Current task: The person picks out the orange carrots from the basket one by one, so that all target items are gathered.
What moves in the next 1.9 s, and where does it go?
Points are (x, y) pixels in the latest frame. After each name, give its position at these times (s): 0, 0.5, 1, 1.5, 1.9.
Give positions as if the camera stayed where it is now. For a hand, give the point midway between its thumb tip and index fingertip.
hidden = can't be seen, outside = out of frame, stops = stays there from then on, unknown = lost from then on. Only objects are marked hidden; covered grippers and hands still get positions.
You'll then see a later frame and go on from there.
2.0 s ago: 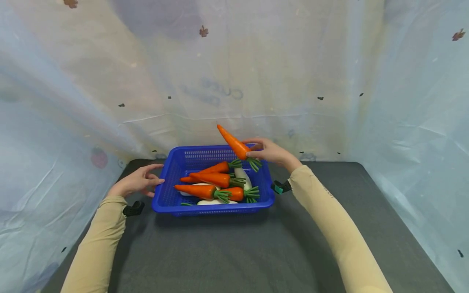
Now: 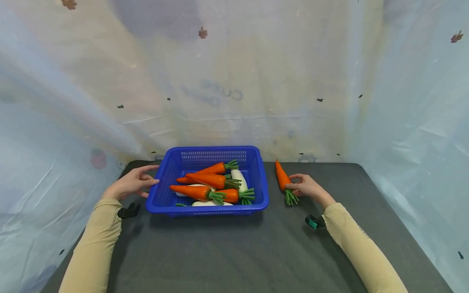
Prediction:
right hand: (285, 182) (287, 182) (286, 182) (290, 168) (274, 146)

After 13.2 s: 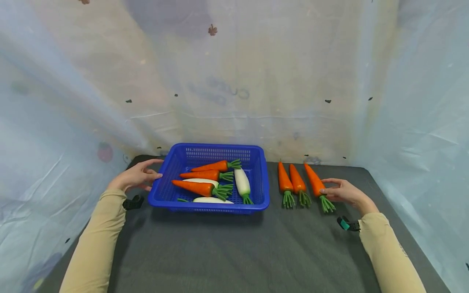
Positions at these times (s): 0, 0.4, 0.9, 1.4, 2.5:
right hand: (320, 186) (315, 188) (311, 185) (314, 179) (242, 155)

